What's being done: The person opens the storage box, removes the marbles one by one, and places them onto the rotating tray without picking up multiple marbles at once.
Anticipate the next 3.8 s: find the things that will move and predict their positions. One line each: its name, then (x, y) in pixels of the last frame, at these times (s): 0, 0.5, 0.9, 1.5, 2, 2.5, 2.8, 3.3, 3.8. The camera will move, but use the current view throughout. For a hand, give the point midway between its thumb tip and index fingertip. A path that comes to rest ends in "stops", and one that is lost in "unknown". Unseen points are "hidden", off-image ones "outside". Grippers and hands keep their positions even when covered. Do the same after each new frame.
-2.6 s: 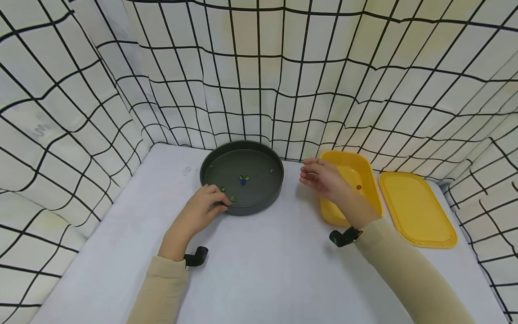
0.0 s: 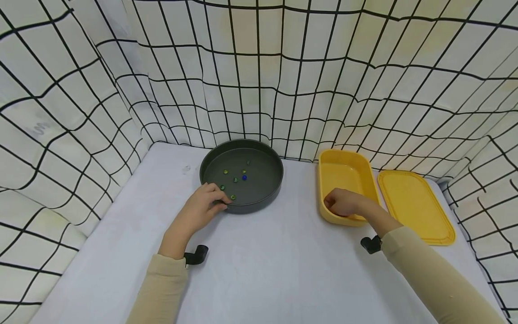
dark reddish-brown marble: hidden hidden hidden (299, 187) (279, 184) (269, 185) (263, 185) (254, 186) hidden
right hand: (318, 210) (317, 196) (309, 186) (286, 182) (267, 180) (257, 182) (252, 180) (243, 183) unknown

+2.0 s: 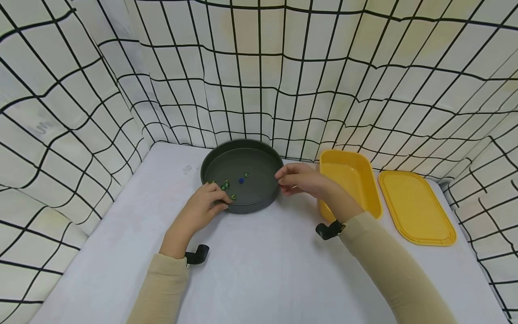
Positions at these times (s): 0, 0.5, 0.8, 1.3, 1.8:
dark reddish-brown marble: (280, 184) (270, 185) (264, 185) (255, 186) hidden
right hand: (268, 180) (258, 182) (253, 180) (244, 183) unknown

